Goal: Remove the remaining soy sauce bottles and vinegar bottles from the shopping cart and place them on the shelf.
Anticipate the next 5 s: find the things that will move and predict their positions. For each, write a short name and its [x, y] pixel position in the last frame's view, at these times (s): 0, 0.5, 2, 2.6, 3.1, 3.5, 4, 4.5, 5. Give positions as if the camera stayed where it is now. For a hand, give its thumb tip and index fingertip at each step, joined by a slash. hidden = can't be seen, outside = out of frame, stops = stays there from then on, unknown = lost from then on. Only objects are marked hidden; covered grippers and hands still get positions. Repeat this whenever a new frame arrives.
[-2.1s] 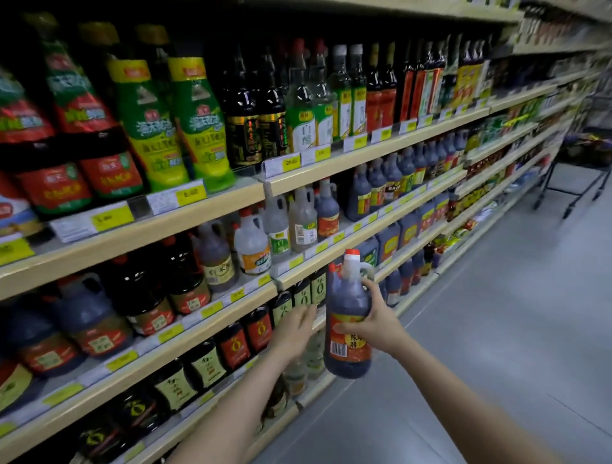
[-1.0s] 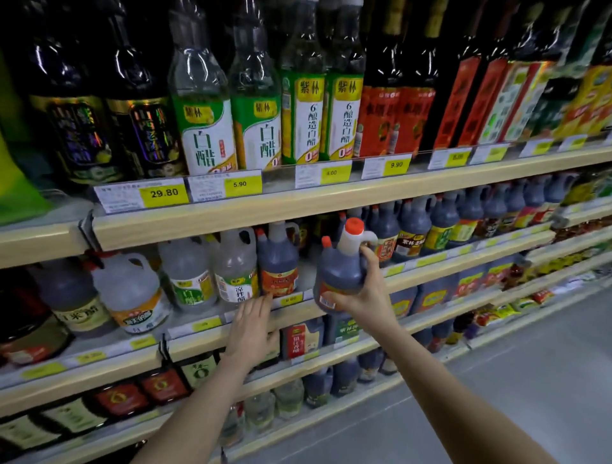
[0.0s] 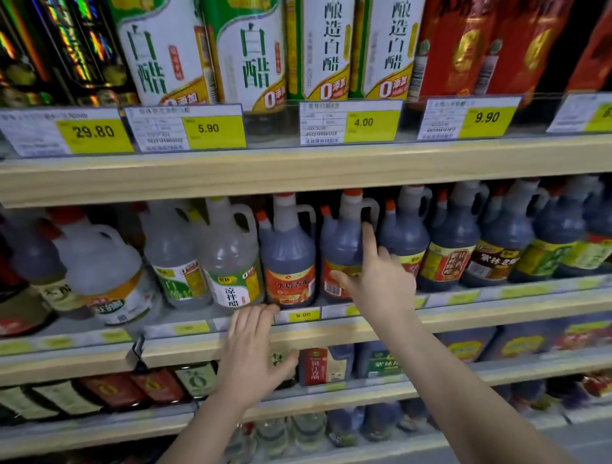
clear vinegar jug with yellow cap: [230, 258] [230, 258] [230, 258] [230, 258] [230, 258] [230, 258] [224, 251] [199, 258] [192, 257]
white vinegar jug with green label and red cap: [176, 258] [176, 258] [176, 258] [168, 254] [166, 257] [154, 260] [172, 249] stops
white vinegar jug with orange label: [105, 273] [105, 273] [105, 273] [105, 262] [112, 258] [96, 258] stops
left hand: [295, 346]/[278, 310] [307, 278]/[300, 240] [165, 289]/[145, 252] [140, 294]/[108, 252] [144, 290]/[110, 245] [139, 280]/[115, 246] [196, 281]/[176, 243] [118, 287]/[98, 258] [4, 281]/outside
right hand: [333, 267]/[368, 218] [330, 263]/[362, 212] [222, 299]/[219, 248] [157, 287]/[149, 228] [146, 267]/[134, 201] [143, 289]/[134, 224] [210, 273]/[211, 219] [158, 279]/[173, 222] [21, 277]/[1, 225]

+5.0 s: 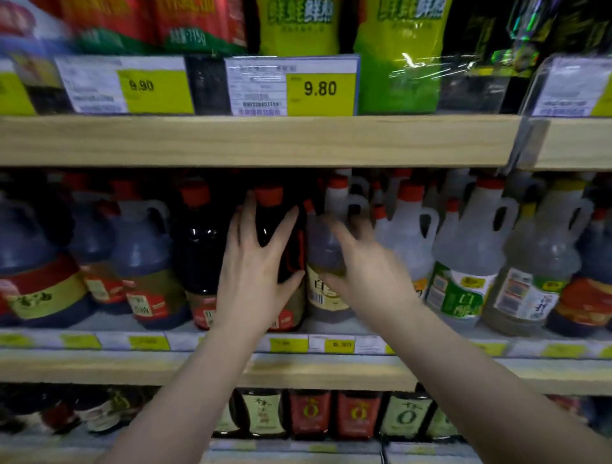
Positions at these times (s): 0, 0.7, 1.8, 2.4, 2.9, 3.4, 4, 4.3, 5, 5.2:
white vinegar jug with orange label: [406, 249] [406, 249] [400, 262] stops
rice vinegar jug with pale yellow label: [332, 254] [332, 258] [339, 252] [337, 268] stops
soy sauce jug with olive and red label: hidden hidden hidden [104, 253] [104, 253] [100, 250] [81, 255] [74, 255] [99, 247] [98, 247]
dark soy sauce jug with olive and red label: [145, 258] [145, 258] [145, 258] [145, 258] [145, 258] [145, 258] [145, 258] [145, 258] [159, 257] [164, 257]
left hand: [297, 271]/[289, 206] [293, 268]/[287, 205] [358, 301]/[356, 251] [40, 360]/[44, 303] outside [42, 299]/[26, 242] [46, 299]/[25, 241] [45, 296]/[25, 243] [103, 287]/[95, 237] [106, 287]/[94, 235]
right hand: [322, 268]/[321, 210] [316, 279]/[316, 203] [385, 284]/[389, 216] [134, 350]/[158, 277] [14, 314]/[39, 250] [64, 266]/[71, 195] [54, 270]/[58, 196] [48, 273]/[44, 194] [124, 276]/[112, 208] [124, 277]/[114, 206]

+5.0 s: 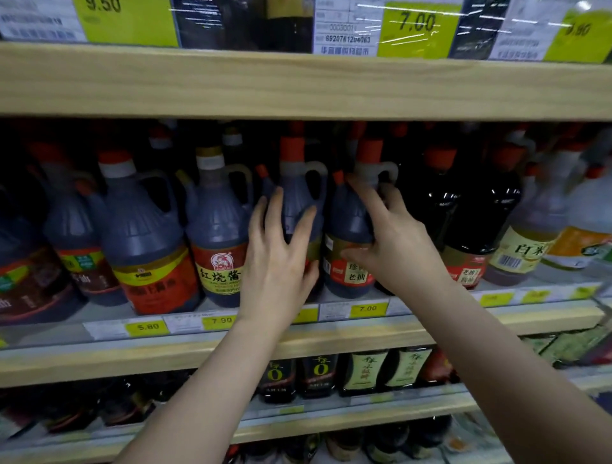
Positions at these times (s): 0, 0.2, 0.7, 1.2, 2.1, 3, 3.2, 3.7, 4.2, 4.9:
soy sauce jug with brown and lime label: [21, 263] [21, 263] [21, 263] [21, 263] [5, 245] outside outside stops
left hand: [307, 262]/[303, 209] [310, 261]/[304, 207] [177, 272]/[155, 225] [173, 272]/[156, 219] [25, 288]/outside [25, 288]/outside outside outside outside outside
right hand: [345, 248]/[346, 176] [346, 249]/[347, 174] [239, 284]/[243, 206] [196, 254]/[189, 174] [34, 260]/[14, 179] [31, 262]/[4, 174] [6, 269]/outside outside outside outside

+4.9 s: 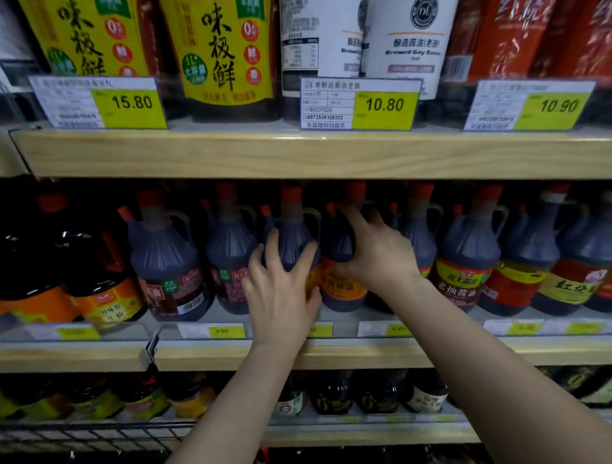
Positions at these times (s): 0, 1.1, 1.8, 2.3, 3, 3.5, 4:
soy sauce jug with brown and lime label: [413, 244] [401, 253] [412, 257] stops
soy sauce jug with purple label: [232, 254] [232, 254] [232, 254] [226, 250] [219, 256] [217, 253] [212, 256]
soy sauce jug with purple label: [168, 260] [168, 260] [168, 260] [169, 249] [165, 250] [167, 250] [157, 252]
left hand: [313, 293]/[305, 244] [365, 283]/[364, 240] [251, 281]/[234, 239] [193, 282]/[174, 234] [187, 277]/[168, 233] [190, 275]/[171, 234] [172, 274]/[147, 234]
right hand: [333, 262]/[337, 196] [387, 260]/[401, 202] [301, 282]/[311, 230] [206, 262]/[209, 195] [205, 267]/[202, 201] [204, 270]/[203, 208] [222, 311]/[232, 264]

